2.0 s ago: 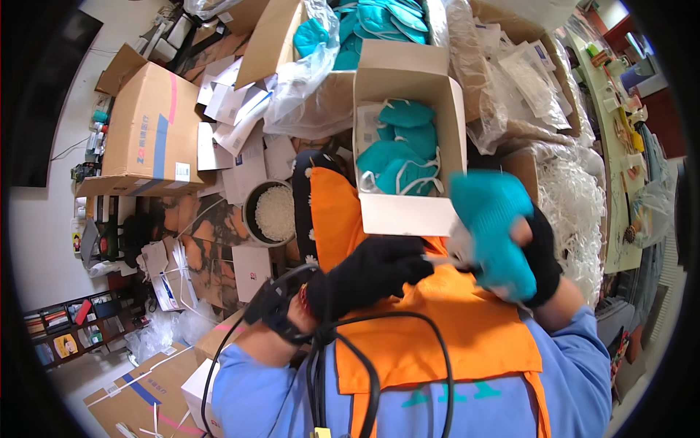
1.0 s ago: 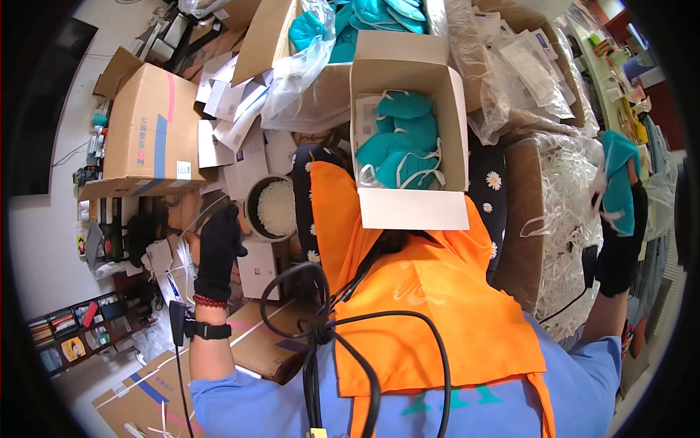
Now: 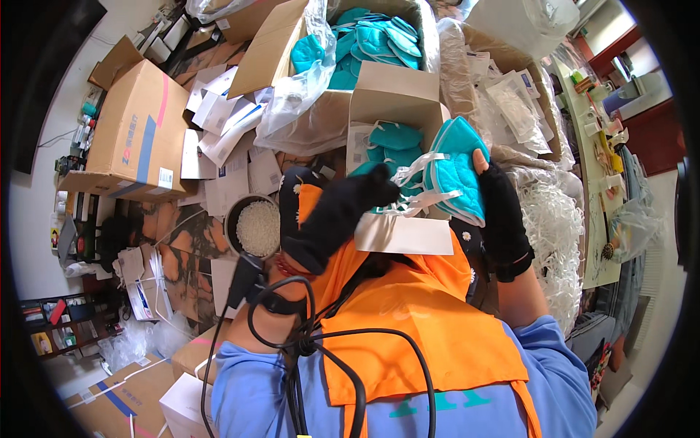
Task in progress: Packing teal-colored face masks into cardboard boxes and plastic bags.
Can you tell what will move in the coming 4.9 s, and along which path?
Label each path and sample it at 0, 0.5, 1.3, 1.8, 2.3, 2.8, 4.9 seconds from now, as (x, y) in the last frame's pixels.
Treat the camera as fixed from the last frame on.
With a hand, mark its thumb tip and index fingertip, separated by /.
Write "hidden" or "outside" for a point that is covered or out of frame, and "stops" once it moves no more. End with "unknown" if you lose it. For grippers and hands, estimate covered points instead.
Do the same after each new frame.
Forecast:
stack of teal face masks: (457, 170) (404, 224) (375, 239) (359, 217) (378, 168) (326, 151) (357, 188)
bunch of white elastic straps: (417, 186) (413, 182) (425, 211) (414, 189) (398, 159) (384, 135) (419, 197)
left hand: (385, 190)/(387, 189) (415, 218)/(412, 190) (411, 187)/(400, 188) (407, 170)/(409, 157) (411, 149)/(424, 128) (351, 88)/(351, 104) (395, 138)/(404, 122)
right hand: (482, 153)/(458, 155) (456, 194)/(472, 156) (427, 218)/(430, 205) (431, 198)/(430, 192) (418, 203)/(421, 212) (459, 185)/(463, 173) (436, 149)/(421, 158)

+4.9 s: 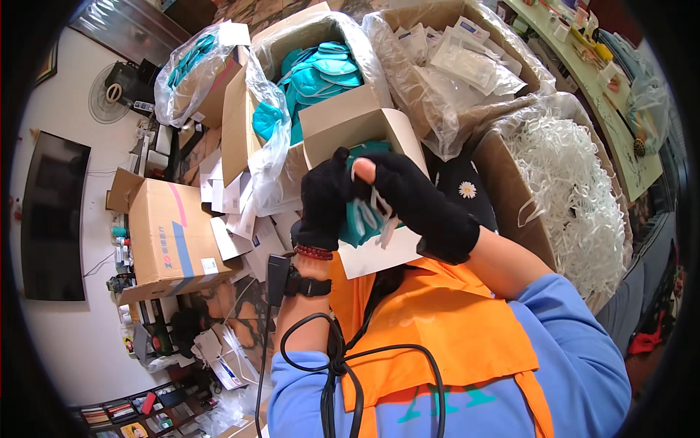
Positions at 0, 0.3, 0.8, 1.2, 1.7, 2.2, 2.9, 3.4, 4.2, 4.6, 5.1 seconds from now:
stack of teal face masks: (361, 214) (354, 185) (339, 187) (327, 90) (328, 55) stops
stack of teal face masks: (373, 172) (373, 172) (373, 172) (373, 172) (373, 172) (373, 172) (370, 189) (358, 213) (357, 197) (306, 180) (326, 194)
bunch of white elastic straps: (382, 214) (374, 192) (397, 183) (417, 176) hidden hidden hidden hidden hidden hidden hidden
left hand: (347, 169)/(346, 151) (339, 152)/(345, 140) (298, 155)/(298, 160) (316, 86)/(322, 89) (352, 150)/(346, 152) (348, 160)/(351, 157) (385, 234)/(386, 226) (382, 238)/(381, 232) (353, 214)/(348, 202) (293, 210)/(289, 197) (337, 210)/(328, 197)
right hand: (360, 172)/(358, 184) (344, 231)/(356, 233) (333, 241)/(346, 206) (419, 136)/(421, 155) (578, 91)/(584, 100) (598, 150)/(605, 134) (385, 175)/(371, 165) (379, 202)/(375, 201) (391, 182)/(381, 164) (404, 180)/(395, 176) (364, 191)/(350, 150)

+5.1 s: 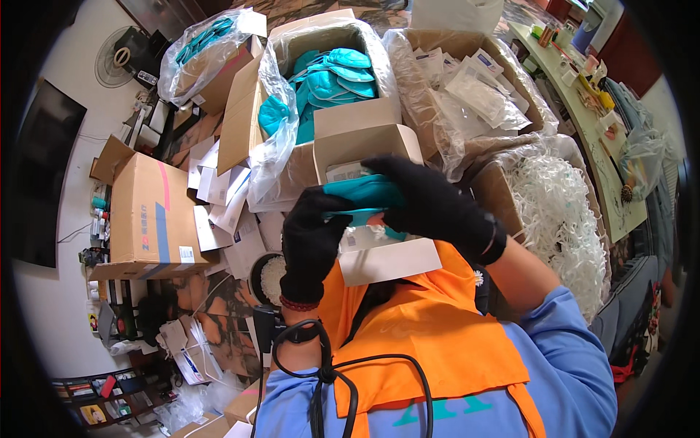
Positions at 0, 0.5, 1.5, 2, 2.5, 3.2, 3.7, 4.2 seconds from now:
stack of teal face masks: (364, 197) (379, 216) (390, 224) (379, 212) (406, 210) (455, 156) (460, 144) (464, 133)
left hand: (346, 216)/(341, 202) (370, 228)/(357, 195) (388, 235)/(385, 214) (385, 223)/(380, 205) (399, 237)/(395, 221) (354, 213)/(371, 204) (372, 224)/(380, 222) (389, 239)/(398, 225)
right hand: (381, 201)/(375, 158) (397, 215)/(397, 182) (410, 181)/(411, 172) (391, 232)/(396, 203) (407, 201)/(408, 204) (458, 148)/(450, 149) (461, 139)/(458, 137) (465, 130)/(464, 127)

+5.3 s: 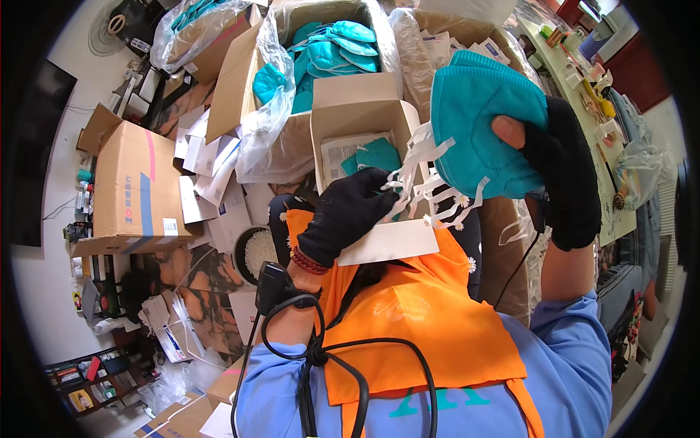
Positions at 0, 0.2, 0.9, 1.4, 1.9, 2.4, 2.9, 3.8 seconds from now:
stack of teal face masks: (487, 126) (488, 125) (504, 126) (519, 124) (517, 123) (530, 125) (515, 132) (518, 164)
left hand: (392, 193)/(387, 179) (404, 192)/(399, 185) (429, 203)/(428, 175) (427, 205)/(430, 193) (421, 206)/(423, 204) (415, 224)/(418, 229) (399, 210)/(401, 216) (376, 235)/(370, 254)
right hand: (501, 121)/(498, 111) (497, 126)/(497, 111) (522, 124)/(528, 102) (533, 111)/(534, 102) (530, 109)/(529, 106) (542, 107)/(530, 110) (523, 116)/(522, 113) (529, 147)/(517, 147)

